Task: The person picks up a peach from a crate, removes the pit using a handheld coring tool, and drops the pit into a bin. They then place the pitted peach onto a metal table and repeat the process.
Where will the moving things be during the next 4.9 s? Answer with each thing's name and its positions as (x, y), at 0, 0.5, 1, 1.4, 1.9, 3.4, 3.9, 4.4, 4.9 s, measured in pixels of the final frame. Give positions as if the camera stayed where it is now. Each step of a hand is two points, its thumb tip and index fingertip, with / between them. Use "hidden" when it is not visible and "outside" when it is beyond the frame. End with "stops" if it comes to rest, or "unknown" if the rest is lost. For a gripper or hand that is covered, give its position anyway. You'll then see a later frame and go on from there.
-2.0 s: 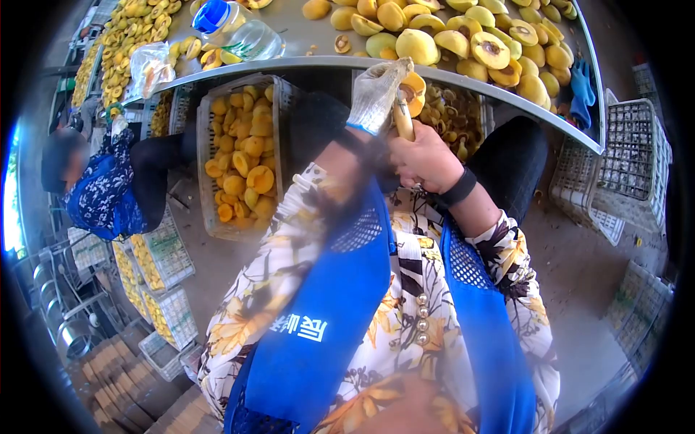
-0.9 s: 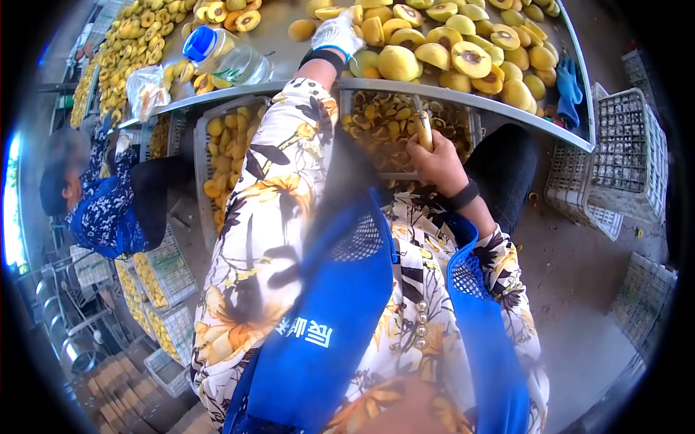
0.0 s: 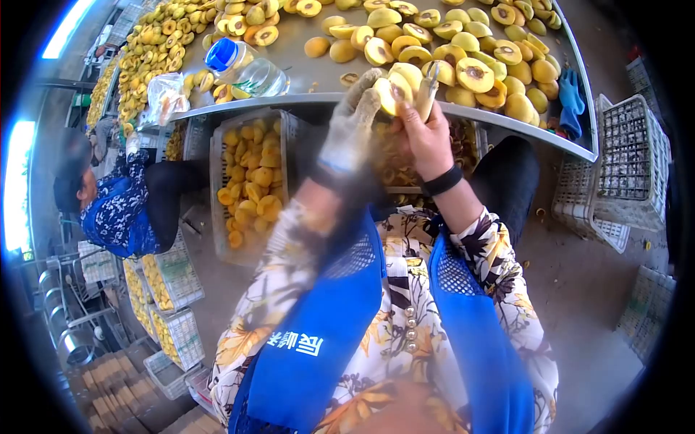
wooden-handled coring tool: (427, 95) (415, 111) (409, 125) (407, 137) (398, 152) (425, 149) (411, 105) (406, 139) (405, 159)
small yellow peach half: (389, 94) (397, 121) (379, 114) (393, 122) (391, 128) hidden hidden hidden hidden
large pale yellow peach half: (407, 76) (407, 76) (407, 76) (407, 76) (407, 76) hidden (383, 124) (389, 125) (389, 144)
left hand: (377, 95)/(376, 73) (391, 111)/(398, 106) (368, 102)/(377, 99) (376, 104)/(386, 97) (387, 109)/(395, 107) (430, 85)/(417, 65) (368, 82)/(396, 99) (366, 90)/(389, 96) (388, 110)/(404, 118)
right hand: (404, 99)/(402, 94) (401, 126)/(408, 116) (400, 142)/(413, 131) (399, 156)/(413, 150) (391, 171)/(404, 167) (415, 166)/(420, 166) (392, 123)/(402, 99) (401, 156)/(413, 148) (413, 177)/(419, 168)

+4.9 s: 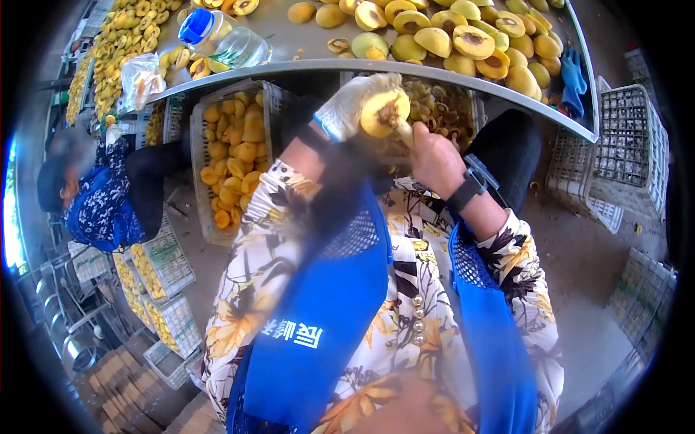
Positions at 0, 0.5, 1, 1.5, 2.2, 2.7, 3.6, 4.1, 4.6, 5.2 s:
wooden-handled coring tool: (403, 130) (404, 126) (400, 128) (398, 124) (430, 89) (404, 59) (395, 111) (396, 108) (385, 111) (387, 115)
large pale yellow peach half: (384, 113) (402, 97) (412, 100) hidden hidden hidden hidden hidden hidden hidden
yellow peach half: (370, 15) (370, 15) (370, 15) (370, 15) (373, 13) (366, 84) (392, 87) (382, 76) (379, 91) (377, 90)
left hand: (385, 76)/(402, 85) (390, 75)/(397, 76) (403, 75)/(404, 75) (226, 126)/(223, 130) (376, 11)/(370, 1) (353, 63)/(370, 61) (376, 72)/(385, 65) (383, 73)/(379, 60) (370, 70)/(376, 66) (374, 68)/(384, 66)
right hand: (411, 149)/(419, 140) (391, 143)/(395, 141) (387, 154)/(387, 149) (388, 141)/(393, 142) (409, 105)/(422, 91) (389, 82)/(402, 55) (388, 132)/(401, 127) (386, 130)/(399, 121) (382, 131)/(392, 123) (387, 136)/(394, 125)

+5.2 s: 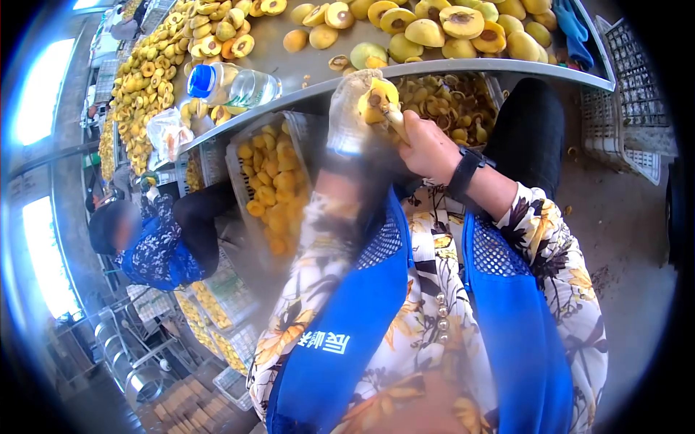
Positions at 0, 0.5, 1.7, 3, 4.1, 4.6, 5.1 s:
wooden-handled coring tool: (396, 122) (405, 101) (402, 124) (409, 123) (404, 126) (402, 129) (393, 134)
yellow peach half: (377, 101) (379, 83) (400, 93) (394, 109) stops
left hand: (367, 81)/(378, 75) (367, 73)/(370, 62) (391, 72)/(399, 69) (380, 93)/(388, 88) (365, 85)/(387, 91) (383, 92)/(382, 87) (367, 86)/(384, 90)
right hand: (401, 142)/(406, 129) (402, 120)/(413, 110) (401, 144)/(411, 135) (410, 145)/(423, 134) (393, 143)/(400, 148) (398, 152)/(399, 147) (393, 163)/(394, 158)

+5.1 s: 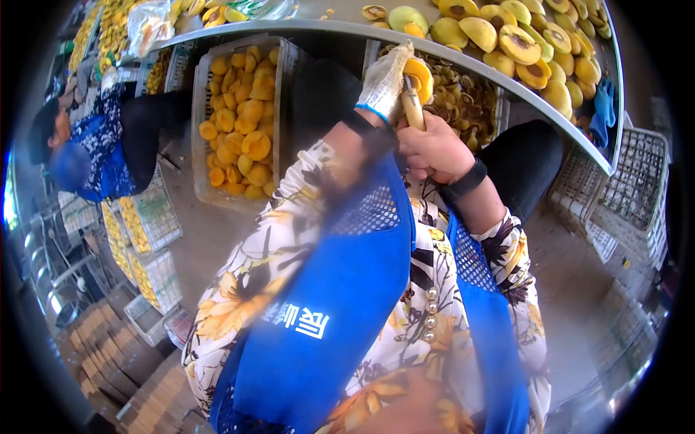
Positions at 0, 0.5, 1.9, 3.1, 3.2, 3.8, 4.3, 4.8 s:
wooden-handled coring tool: (413, 107) (405, 108) (423, 78) (423, 96) (417, 96) (402, 102) (415, 107) (403, 111)
left hand: (407, 49)/(418, 61) (410, 49)/(419, 60) (396, 68)/(404, 81) (231, 178)/(228, 183) (248, 186)/(240, 191) (264, 187)/(265, 183) (250, 147)/(243, 135) (244, 189)/(239, 186)
right hand: (400, 137)/(401, 131) (400, 134)/(395, 128) (415, 92)/(427, 90) (408, 107)/(424, 108) (403, 109)/(417, 110) (389, 115)/(398, 111) (402, 120)/(407, 117) (391, 124)/(398, 124)

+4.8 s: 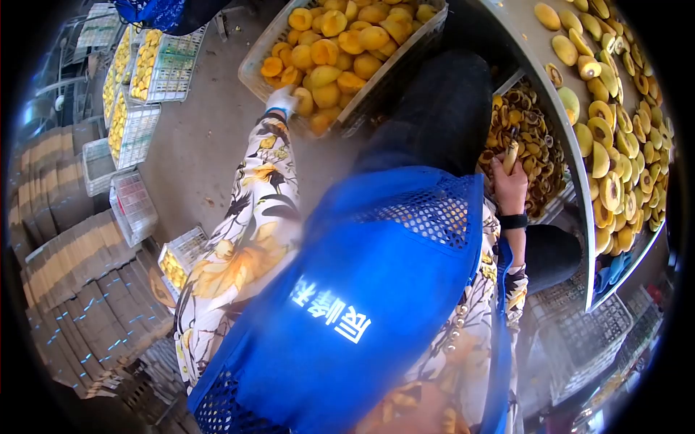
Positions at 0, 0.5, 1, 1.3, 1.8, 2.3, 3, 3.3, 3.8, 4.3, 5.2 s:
wooden-handled coring tool: (510, 157) (506, 151) (506, 154) (497, 144) (499, 146) (491, 141) (486, 133) (490, 137) (484, 130) (486, 130) (501, 134)
left hand: (301, 99)/(295, 92) (305, 92)/(302, 95) (317, 74)/(297, 63) (290, 85)/(282, 76) (326, 50)/(306, 44) (272, 69)/(261, 63) (275, 60)/(263, 63) (273, 58)/(270, 62) (290, 45)/(273, 45) (264, 69)/(263, 68) (283, 54)/(273, 58)
right hand: (495, 159)/(497, 161) (492, 155)/(494, 156) (491, 157)/(493, 156) (482, 149)/(486, 148) (483, 148)/(487, 147) (476, 144)/(481, 144) (472, 137)/(479, 141) (476, 140)/(482, 143) (470, 136)/(476, 140) (471, 133)/(478, 139) (484, 137)/(487, 141)

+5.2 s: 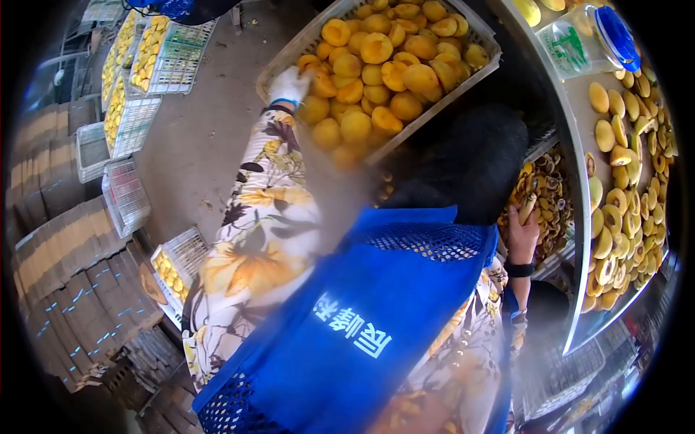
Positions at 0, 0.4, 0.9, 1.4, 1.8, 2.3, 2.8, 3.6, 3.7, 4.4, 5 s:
wooden-handled coring tool: (527, 208) (521, 204) (523, 200) (527, 213) (535, 211) (558, 240) (546, 271) (577, 299) (589, 296) (585, 313) (569, 286)
large golden peach half: (603, 243) (603, 243) (603, 243) (603, 243) (603, 243) (603, 243) (603, 243) (609, 279) (603, 284) (582, 296) (580, 266)
left hand: (315, 74)/(302, 74) (295, 75)/(294, 62) (298, 78)/(294, 76) (433, 85)/(431, 53) (530, 63)/(525, 43) (490, 47)/(479, 40) (614, 157)/(611, 135) (618, 286)/(617, 276) (615, 283)/(612, 279) (601, 289)/(593, 286) (600, 254)/(591, 264)
right hand: (511, 209)/(512, 211) (506, 205)/(510, 207) (508, 203)/(512, 204) (514, 212)/(516, 211) (521, 216)/(526, 221) (550, 243)/(550, 243) (535, 277)/(543, 267) (570, 295)/(575, 294) (581, 292)/(586, 292) (581, 308)/(577, 300) (559, 290)/(564, 289)

